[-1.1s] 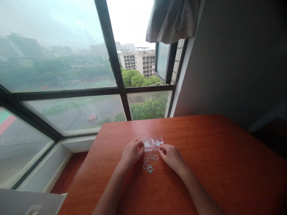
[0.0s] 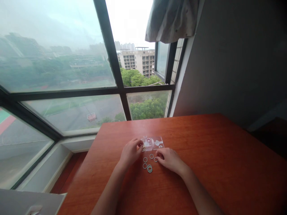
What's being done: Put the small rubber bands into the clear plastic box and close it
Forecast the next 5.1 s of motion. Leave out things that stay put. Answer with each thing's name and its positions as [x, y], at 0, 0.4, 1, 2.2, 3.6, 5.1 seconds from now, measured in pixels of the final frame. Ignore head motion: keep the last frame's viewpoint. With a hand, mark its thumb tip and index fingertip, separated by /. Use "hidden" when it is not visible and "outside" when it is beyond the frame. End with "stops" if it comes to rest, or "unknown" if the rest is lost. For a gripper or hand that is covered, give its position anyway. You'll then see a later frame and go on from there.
small white rubber band: [156, 159] [155, 159] [153, 151] hidden hidden hidden
small pale rubber band: [152, 156] [152, 156] [152, 156] [151, 156] [147, 146] hidden
small mint green rubber band: [149, 168] [149, 168] [149, 168] [149, 168] [149, 168] [151, 162]
small pale green rubber band: [149, 167] [149, 167] [149, 167] [149, 167] [149, 167] [151, 161]
small white rubber band: [149, 170] [149, 170] [149, 170] [149, 170] [149, 170] [152, 164]
left hand: [141, 146]/[143, 147] [143, 146]/[145, 147] [151, 153]/[153, 153] [141, 143]/[143, 144] [147, 147]/[148, 147] [140, 143]/[141, 144]
right hand: [159, 158]/[157, 159] [158, 158]/[157, 158] [156, 152]/[155, 153] [153, 156]/[156, 157] [155, 153]/[154, 155] [153, 161]/[152, 162]

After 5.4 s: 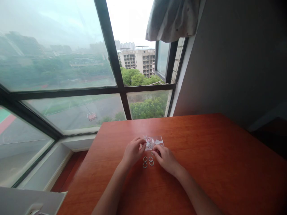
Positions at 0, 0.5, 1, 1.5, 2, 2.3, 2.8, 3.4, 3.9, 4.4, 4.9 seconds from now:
small mint green rubber band: [152, 152] [153, 149] [147, 144] hidden hidden hidden hidden hidden hidden hidden hidden
small pale green rubber band: [151, 159] [151, 159] [151, 159] [151, 159] [151, 159] [151, 160] [151, 158] [153, 149] [146, 144] hidden hidden
left hand: [145, 144]/[146, 146] [151, 150]/[153, 151] [146, 145]/[147, 146] [145, 144]/[146, 145] [143, 144]/[145, 145] [144, 144]/[145, 145] [146, 144]/[147, 146] [151, 150]/[153, 152] [145, 143]/[146, 144] stops
right hand: [154, 152]/[153, 153] [155, 150]/[155, 150] [155, 152]/[154, 153] [153, 161]/[153, 160] [153, 160]/[153, 160] [153, 160]/[153, 160] [153, 158]/[153, 160] [156, 150]/[155, 152] [157, 151]/[155, 151] [155, 157]/[154, 157] [155, 163]/[154, 161]

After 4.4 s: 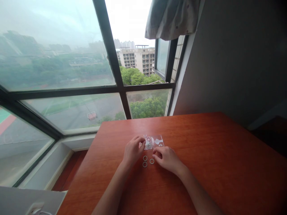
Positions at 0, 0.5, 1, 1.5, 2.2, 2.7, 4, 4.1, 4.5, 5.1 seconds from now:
small white rubber band: [145, 164] [145, 164] [145, 164] [145, 164] [145, 164] [145, 164] [148, 158] [149, 154] [152, 148] [146, 143]
small white rubber band: [152, 161] [152, 161] [152, 162] [153, 150] [148, 144] hidden hidden hidden hidden hidden
left hand: [144, 142]/[146, 143] [144, 142]/[145, 143] [144, 143]/[146, 143] [149, 148]/[151, 149] [146, 145]/[148, 146] [144, 143]/[146, 144] [143, 143]/[145, 143] [144, 143]/[146, 144] [149, 149]/[152, 149] [145, 143]/[146, 145]
right hand: [155, 156]/[154, 156] [155, 162]/[154, 160] [155, 162]/[155, 162] [155, 152]/[156, 154] [156, 152]/[155, 153] [155, 153]/[154, 155] [149, 159]/[149, 160] [151, 155]/[151, 157] [154, 148]/[154, 150] [154, 150]/[154, 151]

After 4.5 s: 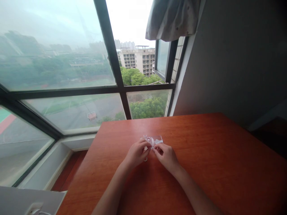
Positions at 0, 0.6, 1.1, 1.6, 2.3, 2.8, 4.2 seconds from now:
small white rubber band: [152, 148] [146, 144] hidden hidden hidden hidden hidden
left hand: [148, 149]/[152, 150] [145, 144]/[146, 145] [144, 144]/[146, 144] stops
right hand: [154, 149]/[154, 151] [154, 150]/[154, 152] [154, 152]/[154, 153] [148, 158]/[150, 159] [147, 158]/[150, 159] [147, 158]/[148, 158] [150, 158]/[151, 160]

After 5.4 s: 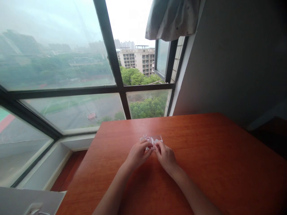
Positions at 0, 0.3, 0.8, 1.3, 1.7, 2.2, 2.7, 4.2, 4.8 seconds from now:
clear plastic box with hinged lid: [152, 142] [152, 142] [152, 142] [151, 143] [150, 145] [151, 145] [151, 145] [152, 146] [179, 136]
small pale green rubber band: [153, 148] [148, 145] hidden hidden hidden hidden hidden hidden hidden
left hand: [152, 149]/[153, 149] [148, 146]/[149, 148] [143, 142]/[143, 140] [144, 151]/[143, 136] [148, 153]/[147, 138] [148, 153]/[148, 136] [149, 153]/[150, 139] [148, 147]/[149, 143] [149, 148]/[149, 147]
right hand: [156, 147]/[155, 148] [156, 148]/[155, 147] [161, 145]/[159, 141] [160, 145]/[159, 137] [155, 149]/[153, 139] [152, 152]/[149, 144] [152, 151]/[148, 145] [153, 153]/[152, 144] [178, 140]/[181, 132]

